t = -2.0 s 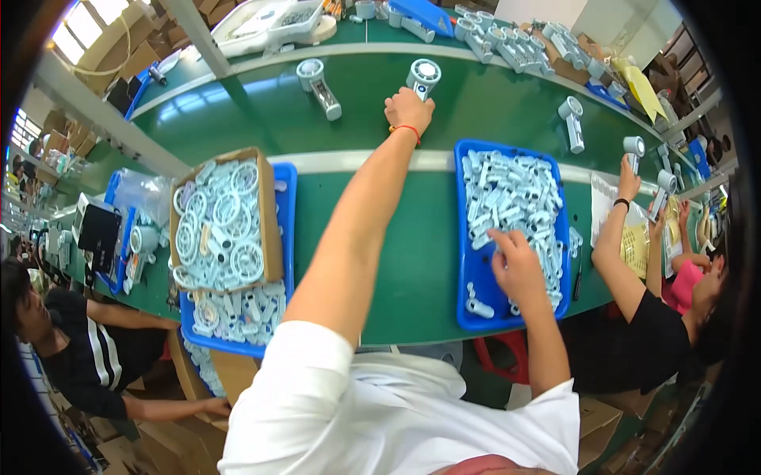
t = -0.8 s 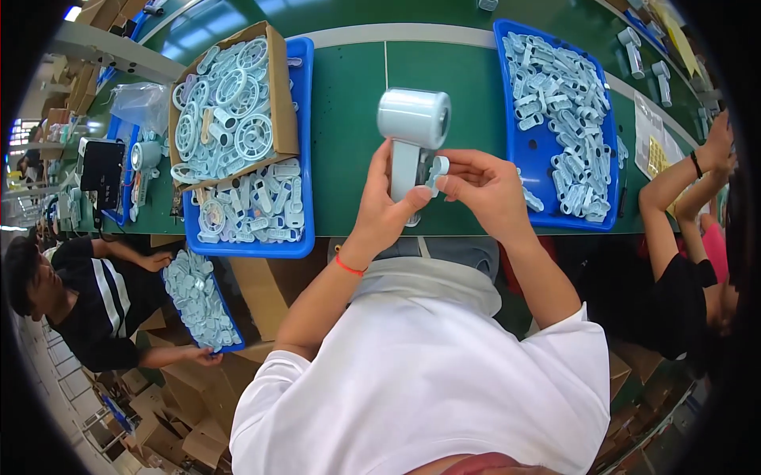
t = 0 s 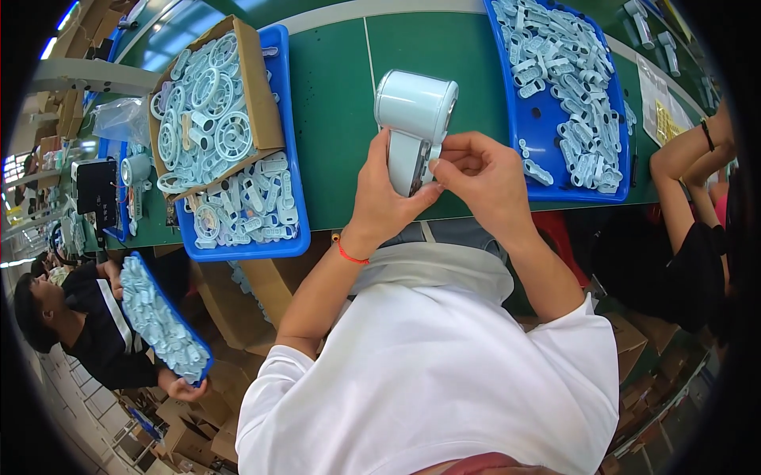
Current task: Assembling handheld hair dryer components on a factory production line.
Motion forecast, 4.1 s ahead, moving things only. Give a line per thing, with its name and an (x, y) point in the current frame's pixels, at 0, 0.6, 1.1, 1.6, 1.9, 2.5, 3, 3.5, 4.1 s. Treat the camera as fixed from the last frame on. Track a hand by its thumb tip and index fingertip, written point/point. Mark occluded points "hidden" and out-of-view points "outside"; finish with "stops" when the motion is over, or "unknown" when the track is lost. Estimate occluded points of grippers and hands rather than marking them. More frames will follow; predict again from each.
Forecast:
light blue handheld dryer body: (413, 126) (414, 123) (420, 150) (361, 157) (393, 167) (408, 170) (403, 166) (394, 170) (410, 120)
left hand: (441, 188)/(399, 124) (422, 184)/(406, 139) (364, 167)/(354, 143) (405, 212)/(392, 184) (397, 192)/(392, 145) (408, 188)/(411, 148) (411, 183)/(410, 147) (398, 188)/(397, 151) (389, 166)/(331, 110)
right hand: (435, 165)/(437, 149) (421, 164)/(422, 136) (384, 163)/(393, 124) (383, 173)/(381, 144) (408, 184)/(400, 144) (428, 188)/(421, 153) (430, 189)/(422, 154) (404, 189)/(405, 156) (443, 166)/(433, 126)

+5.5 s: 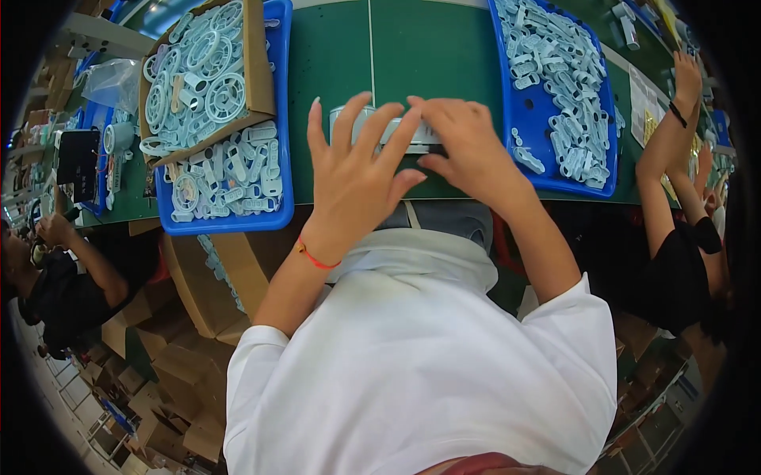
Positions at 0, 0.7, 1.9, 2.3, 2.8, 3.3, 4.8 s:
light blue handheld dryer body: (386, 128) (394, 126) (422, 95) (436, 105) (448, 104) (524, 152) (391, 141)
left hand: (409, 169)/(408, 122) (406, 143)/(401, 113) (434, 175)/(407, 109) (424, 180)/(400, 97) (424, 177)/(414, 96) (357, 144)/(358, 131) (402, 159)/(404, 129)
right hand: (431, 154)/(417, 103) (426, 149)/(425, 113) (437, 162)/(420, 116) (437, 150)/(427, 111) (440, 135)/(426, 87) (408, 146)/(430, 117) (420, 159)/(424, 128)

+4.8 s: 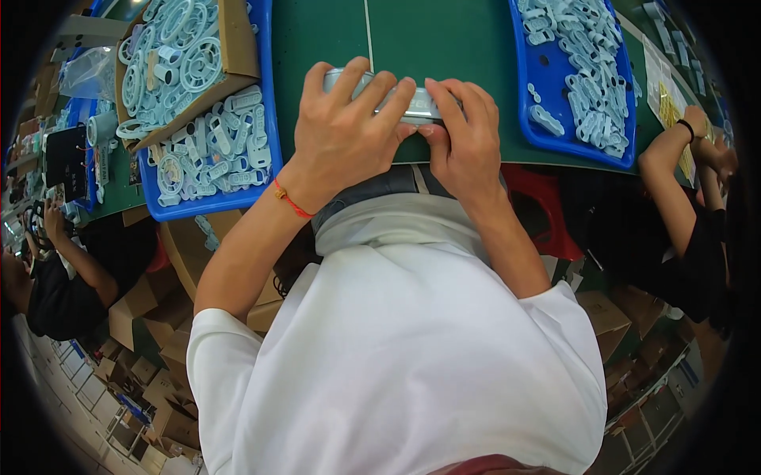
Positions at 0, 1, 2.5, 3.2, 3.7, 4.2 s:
light blue handheld dryer body: (390, 99) (404, 93) (412, 66) (396, 72) (401, 67) (452, 55)
small light blue handle cover panel: hidden hidden (437, 96) (412, 114) (417, 111) (442, 98)
left hand: (404, 119)/(405, 83) (406, 128)/(407, 86) (442, 138)/(411, 72) (423, 126)/(405, 81) (409, 120)/(408, 79) (432, 133)/(406, 36)
right hand: (424, 118)/(428, 83) (429, 117)/(420, 90) (441, 101)/(430, 64) (415, 154)/(430, 70) (417, 139)/(441, 63) (430, 114)/(426, 62)

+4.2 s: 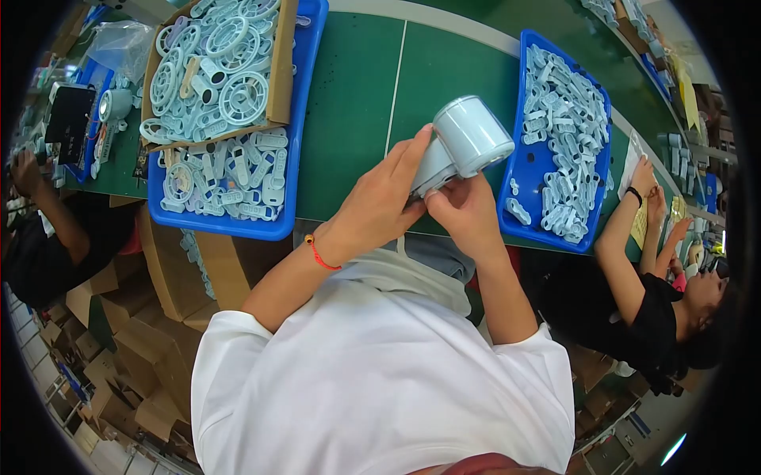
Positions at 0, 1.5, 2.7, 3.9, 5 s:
light blue handheld dryer body: (458, 148) (438, 143) (475, 149) (410, 141) (404, 173)
small light blue handle cover panel: (440, 184) (432, 180) hidden (413, 183) hidden
left hand: (423, 208)/(427, 128) (427, 200)/(414, 131) (391, 171)/(401, 167) (418, 189)/(412, 157) (408, 191)/(419, 161)
right hand: (426, 195)/(434, 146) (435, 190)/(428, 155) (417, 149)/(434, 132) (410, 194)/(445, 132) (432, 198)/(439, 164)

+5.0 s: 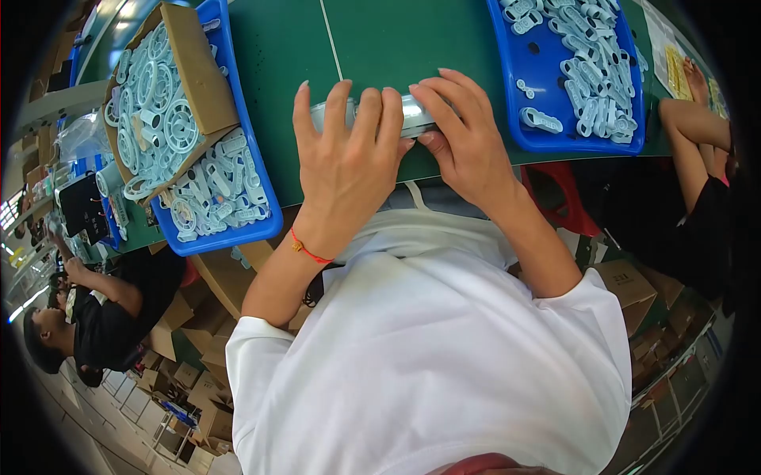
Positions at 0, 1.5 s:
light blue handheld dryer body: (380, 116) (350, 128)
left hand: (396, 133)/(389, 96) (407, 134)/(396, 114)
right hand: (428, 131)/(414, 90) (413, 149)/(378, 95)

